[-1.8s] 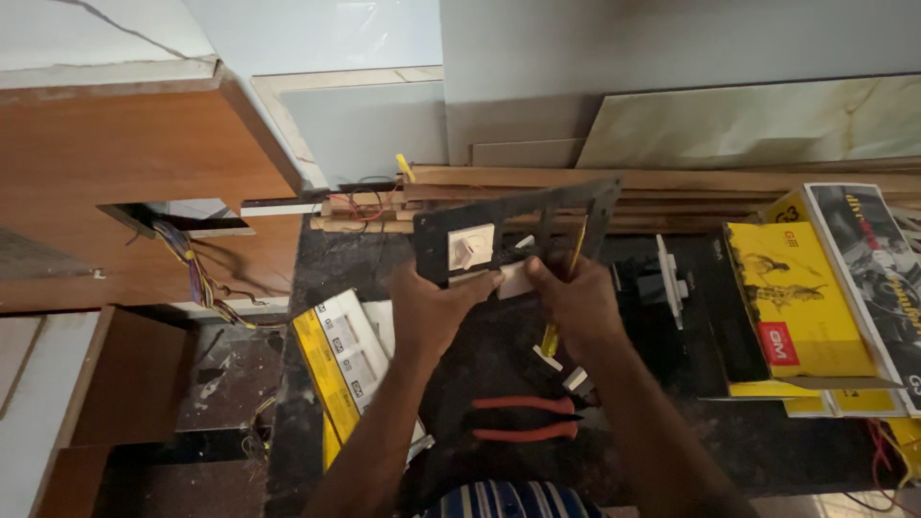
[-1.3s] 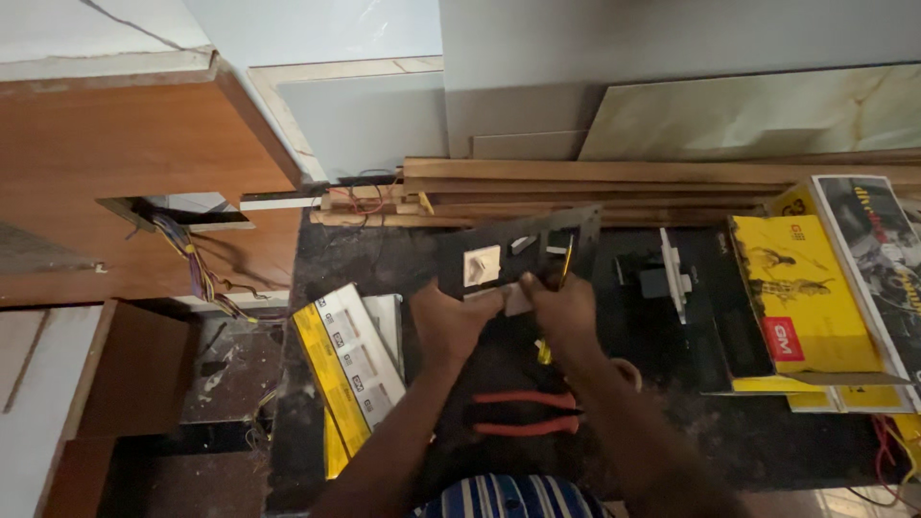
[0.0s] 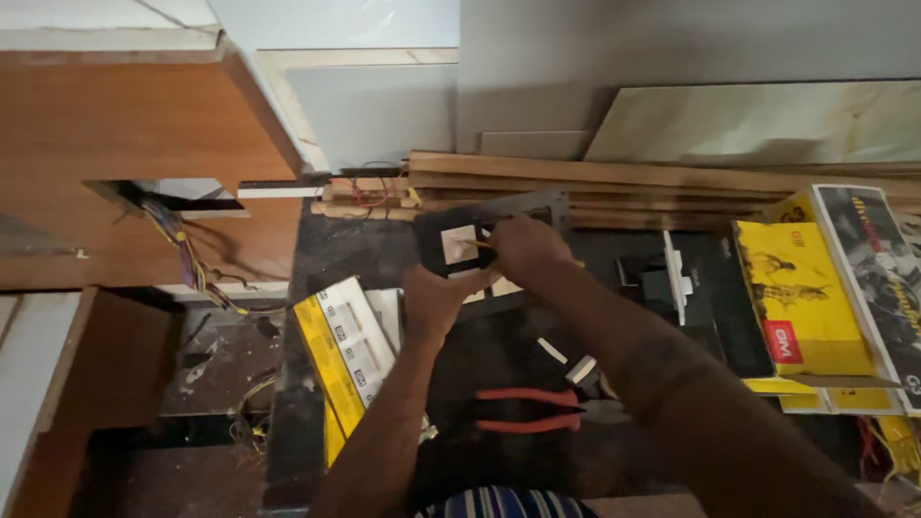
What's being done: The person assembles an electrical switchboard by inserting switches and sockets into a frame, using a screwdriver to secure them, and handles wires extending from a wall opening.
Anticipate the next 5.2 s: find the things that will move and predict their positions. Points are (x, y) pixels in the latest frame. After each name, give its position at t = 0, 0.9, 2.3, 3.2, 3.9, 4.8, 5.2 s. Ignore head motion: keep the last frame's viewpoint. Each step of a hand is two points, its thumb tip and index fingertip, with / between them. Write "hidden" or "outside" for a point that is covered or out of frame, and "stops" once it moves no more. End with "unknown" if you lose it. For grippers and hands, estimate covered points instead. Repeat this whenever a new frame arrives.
yellow screwdriver: (525, 255) (551, 266) (537, 265) (554, 280) (555, 279) (548, 273) (544, 285)
left hand: (496, 271)/(475, 265) (492, 288)/(459, 294) (493, 281)/(465, 283) (493, 267)/(472, 247) (547, 276)/(512, 265) (529, 259)/(512, 244) (540, 268)/(512, 256)
right hand: (494, 265)/(498, 253) (502, 286)/(505, 266) (512, 284)/(521, 277) (508, 260)/(516, 263) (531, 263)/(529, 258) (522, 255)/(529, 262) (528, 271)/(523, 273)

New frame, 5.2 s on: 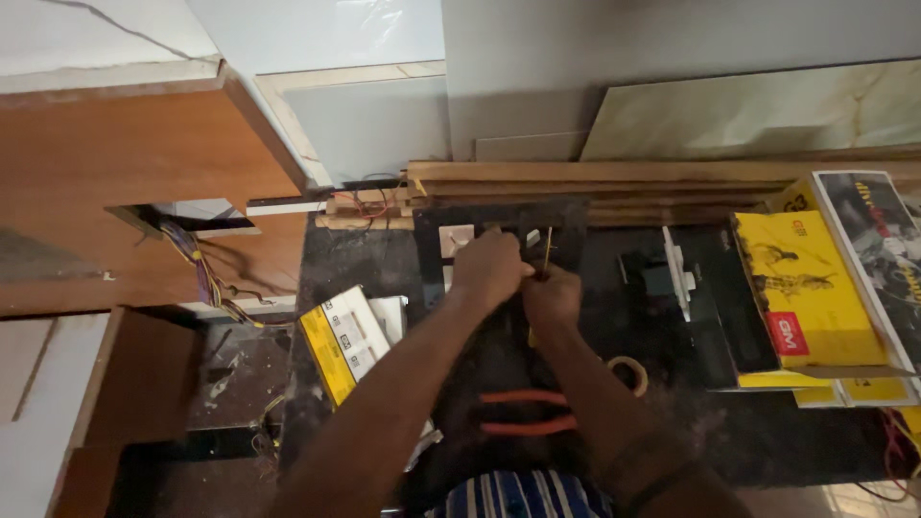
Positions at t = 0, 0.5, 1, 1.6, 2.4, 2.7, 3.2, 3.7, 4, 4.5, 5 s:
yellow screwdriver: (540, 288) (539, 283) (537, 282) (543, 277) (578, 288) (622, 281) (585, 309) (542, 314) stops
white and black switch module: (585, 375) (585, 375) (585, 375) (585, 375) (585, 375) (585, 375) (585, 375) (580, 372) (576, 357) (574, 301) (554, 278)
left hand: (534, 271)/(506, 261) (520, 272)/(498, 259) (514, 262)/(498, 252) (506, 259)/(498, 252) (458, 266)/(457, 261) (449, 261)/(450, 263) (422, 259)/(439, 256) (416, 261)/(436, 260) (419, 262)/(439, 262) (422, 260)/(442, 262) (432, 254)/(449, 263)
right hand: (524, 275)/(519, 276) (519, 269)/(520, 267) (517, 265)/(523, 266) (504, 254)/(522, 265) (543, 255)/(542, 265) (594, 244)/(593, 252) (590, 294)/(616, 269) (585, 392)/(581, 367) (579, 371)/(586, 357) (573, 319)/(579, 300) (550, 291)/(559, 275)

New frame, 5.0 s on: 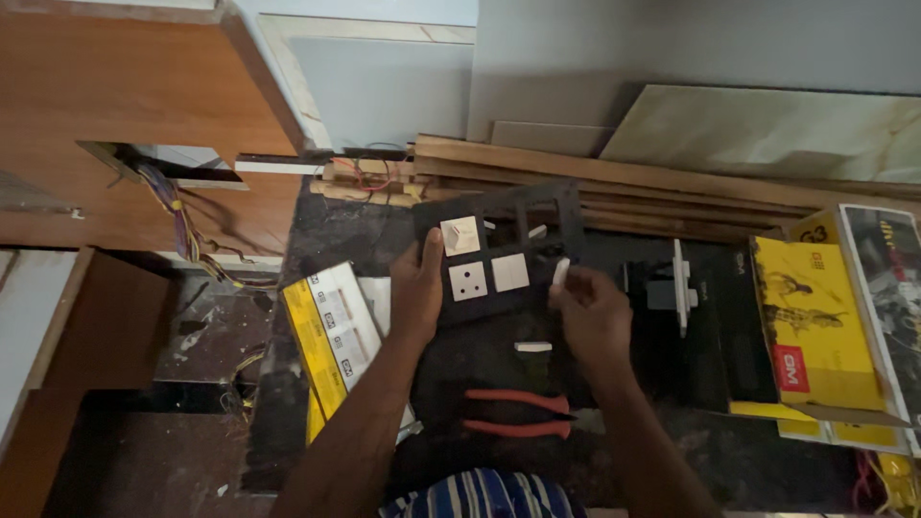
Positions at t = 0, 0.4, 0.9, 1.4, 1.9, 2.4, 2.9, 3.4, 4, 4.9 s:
white and black switch module: (560, 273) (554, 272) (544, 273) (542, 277) (540, 273) (533, 266) (541, 285) (540, 287) (539, 292) (534, 262)
left hand: (436, 234)/(452, 245) (438, 235)/(450, 239) (435, 236)/(450, 235) (433, 238)/(450, 237) (441, 240)/(453, 250) (458, 252)/(455, 247) (464, 261)/(460, 253) (462, 264)/(460, 251) (462, 266)/(459, 251) (453, 254)/(446, 248)
right hand: (555, 286)/(564, 270) (550, 284)/(565, 270) (537, 283)/(552, 274) (544, 282)/(591, 256) (530, 255)/(551, 228) (521, 250)/(569, 224) (529, 278)/(553, 235) (531, 290)/(540, 262) (531, 288)/(547, 265) (541, 267)/(582, 237)

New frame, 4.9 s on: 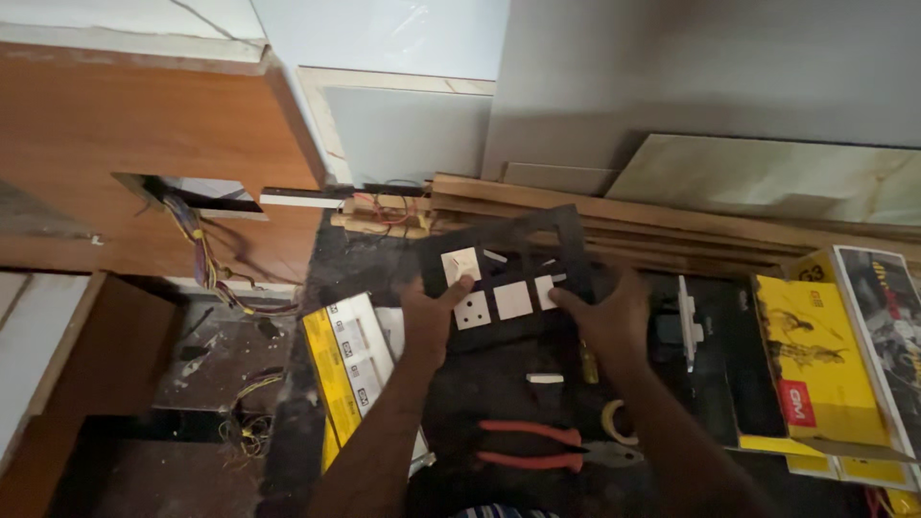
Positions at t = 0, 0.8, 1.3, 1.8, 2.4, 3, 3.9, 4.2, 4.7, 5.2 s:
white and black switch module: (547, 292) (544, 300) (547, 289) (544, 291) (545, 300) (546, 303) (534, 276) (542, 280) (548, 293) (551, 296)
white and black switch module: (544, 380) (544, 380) (544, 380) (544, 385) (540, 377) (545, 375) (521, 370) stops
white and black switch module: hidden hidden hidden hidden hidden hidden hidden (609, 310) (610, 298) (571, 298)
left hand: (469, 282)/(461, 277) (474, 283)/(464, 274) (469, 278)/(458, 269) (463, 278)/(455, 267) (468, 279)/(458, 269) (470, 281)/(464, 270) (451, 273)/(445, 266) (457, 273)/(449, 264) (471, 277)/(463, 271) (475, 280)/(465, 272)
right hand: (553, 297)/(592, 270) (542, 314)/(570, 296) (557, 342)/(601, 314) (533, 395)/(548, 382) (534, 402)/(542, 361) (545, 382)/(538, 353) (546, 313)/(563, 301) (598, 308)/(600, 317) (606, 310)/(609, 293) (563, 311)/(581, 303)

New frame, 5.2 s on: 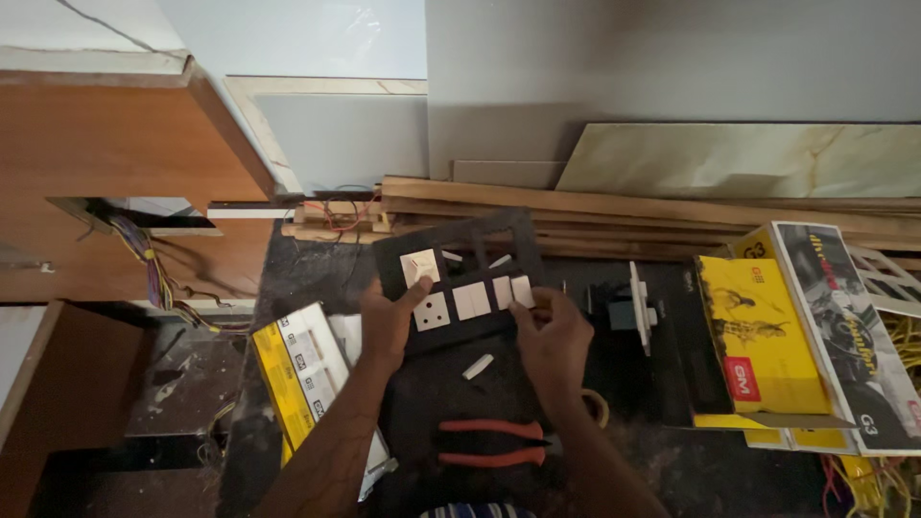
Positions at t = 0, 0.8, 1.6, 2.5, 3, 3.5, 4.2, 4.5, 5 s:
black switchboard frame: (463, 281) (461, 281) (462, 282) (390, 260) (458, 293) (457, 263) (471, 280) stops
white and black switch module: (504, 292) (501, 293) (501, 295) (476, 316) (463, 328) (496, 266) (513, 289) stops
white and black switch module: (522, 292) (523, 294) (521, 291) (542, 288) (605, 292) (575, 303) (532, 283) (532, 285) (534, 290)
left hand: (426, 281)/(418, 274) (425, 281)/(415, 274) (424, 280)/(417, 272) (442, 297)/(479, 286) (410, 287)/(441, 284) (415, 277)/(409, 265) (434, 284)/(427, 272) stops
right hand: (514, 306)/(533, 296) (516, 308)/(531, 297) (517, 304)/(538, 287) (553, 299)/(533, 287) (614, 306)/(600, 308) (581, 310)/(560, 305) (526, 297)/(548, 284) stops

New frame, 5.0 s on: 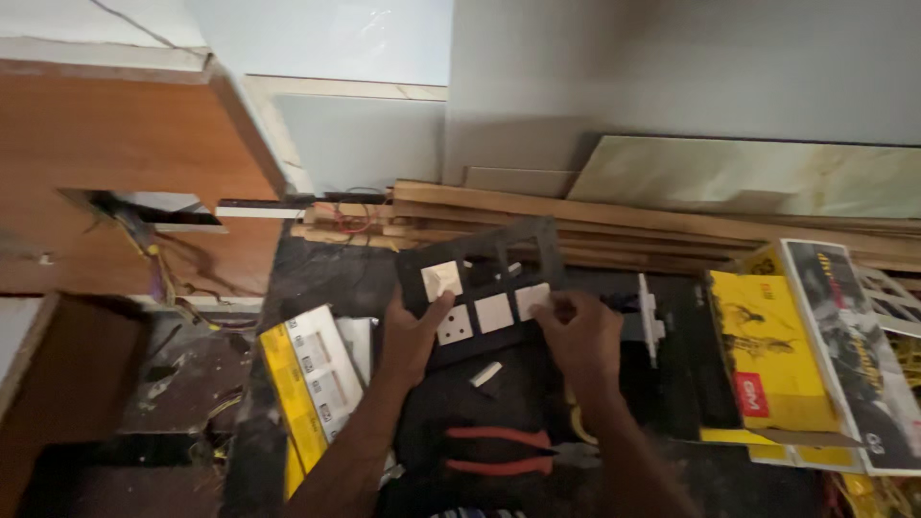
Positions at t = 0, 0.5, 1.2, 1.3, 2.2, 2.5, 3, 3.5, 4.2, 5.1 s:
black switchboard frame: (484, 291) (482, 294) (485, 298) (485, 295) (481, 297) (481, 297) (479, 288) (463, 270) (471, 278) (475, 298)
white and black switch module: (525, 304) (523, 308) (524, 314) (524, 309) (520, 310) (518, 312) (519, 300) (495, 279) (513, 286) hidden
white and black switch module: (543, 299) (540, 306) (540, 313) (540, 308) (535, 309) (534, 311) (536, 297) (512, 271) (530, 279) hidden
white and black switch module: (514, 268) (514, 268) (514, 268) (514, 268) (514, 268) (514, 268) (514, 268) (545, 286) (594, 316) (505, 288)
left hand: (446, 295)/(432, 275) (445, 297)/(435, 285) (455, 300)/(443, 282) (452, 296)/(443, 284) (447, 295)/(434, 278) (448, 295)/(438, 277) (440, 292)/(427, 280) (411, 287)/(416, 281) (428, 286)/(428, 283) (446, 298)/(438, 284)
right hand: (532, 309)/(554, 299) (534, 295)/(546, 277) (530, 296)/(547, 281) (526, 291)/(547, 266) (530, 321)/(552, 296) (529, 323)/(545, 294) (529, 312)/(531, 311) (536, 286)/(533, 274) (617, 307)/(592, 310) (503, 305)/(501, 292)

